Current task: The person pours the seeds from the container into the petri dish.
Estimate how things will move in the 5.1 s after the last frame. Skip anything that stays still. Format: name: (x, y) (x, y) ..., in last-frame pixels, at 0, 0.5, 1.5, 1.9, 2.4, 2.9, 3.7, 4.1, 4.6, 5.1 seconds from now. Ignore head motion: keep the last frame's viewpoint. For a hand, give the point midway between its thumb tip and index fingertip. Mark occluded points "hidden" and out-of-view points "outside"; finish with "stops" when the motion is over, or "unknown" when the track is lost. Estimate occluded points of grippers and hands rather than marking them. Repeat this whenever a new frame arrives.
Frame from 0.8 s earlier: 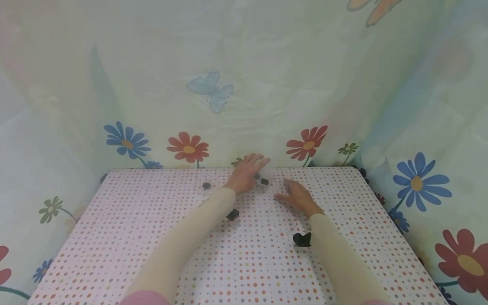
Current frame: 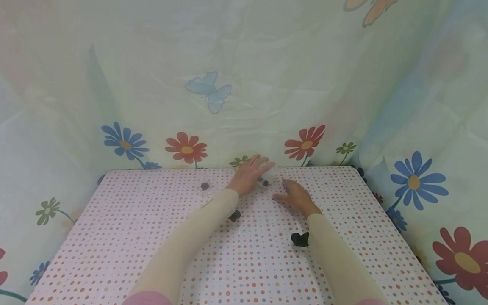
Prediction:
clear plastic seed container: (265, 176) (268, 178) (275, 179) (273, 177) (266, 173) (258, 172) (243, 173) (234, 171) (226, 175) (215, 176)
left hand: (275, 170) (280, 173) (287, 176) (284, 171) (275, 165) (269, 167) (256, 168) (245, 168) (236, 171) (226, 172)

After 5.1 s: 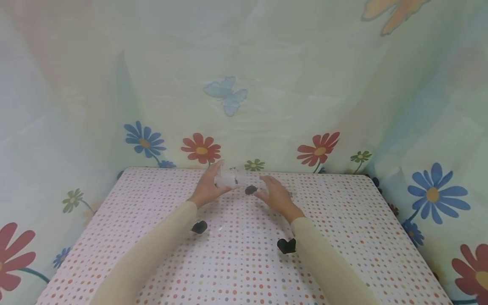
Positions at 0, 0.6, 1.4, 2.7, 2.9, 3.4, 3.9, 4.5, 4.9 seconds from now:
clear plastic seed container: (226, 177) (213, 178) (194, 179) (178, 183) (178, 185) stops
left hand: (238, 174) (224, 175) (203, 176) (184, 182) (184, 184) (184, 183) (192, 181) (201, 186) (209, 192)
right hand: (268, 185) (257, 184) (245, 185) (237, 184) stops

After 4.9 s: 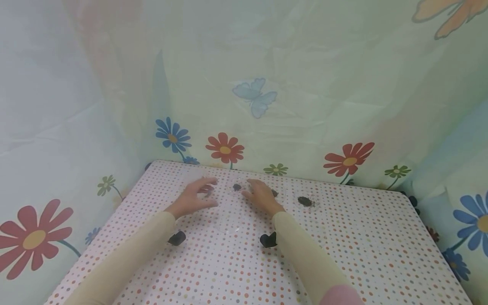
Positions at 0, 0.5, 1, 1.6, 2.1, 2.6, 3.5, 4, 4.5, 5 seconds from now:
clear petri dish lid: (234, 221) (234, 221) (234, 221) (232, 220) (229, 211) (230, 202) (232, 195) (234, 192) stops
left hand: (228, 192) (234, 208) (239, 217) (241, 220) (240, 212) (241, 202) (246, 194) (247, 192) (250, 192) (251, 189)

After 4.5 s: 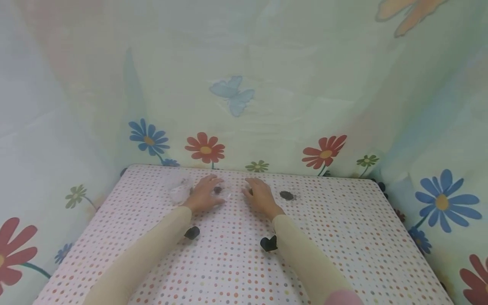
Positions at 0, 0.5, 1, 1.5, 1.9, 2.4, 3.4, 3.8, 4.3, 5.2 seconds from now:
right hand: (255, 184) (260, 185) (264, 188) (266, 192) (267, 198) (265, 208) (259, 224) (259, 225) (259, 224) (262, 218)

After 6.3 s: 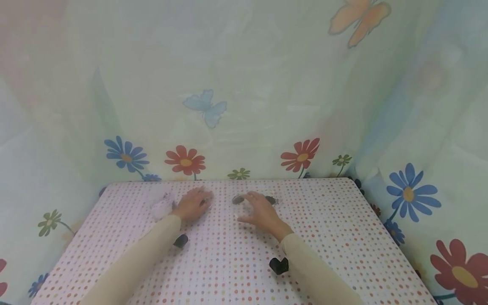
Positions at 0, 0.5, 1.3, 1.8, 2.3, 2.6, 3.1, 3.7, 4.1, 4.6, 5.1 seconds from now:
clear petri dish lid: (246, 208) (246, 205) (244, 202) (241, 201) (240, 200) (240, 201) (240, 199) (240, 198) (239, 198) stops
right hand: (251, 208) (254, 205) (252, 201) (249, 200) (248, 199) (247, 199) (248, 197) (246, 196) (245, 196) (242, 196) unknown

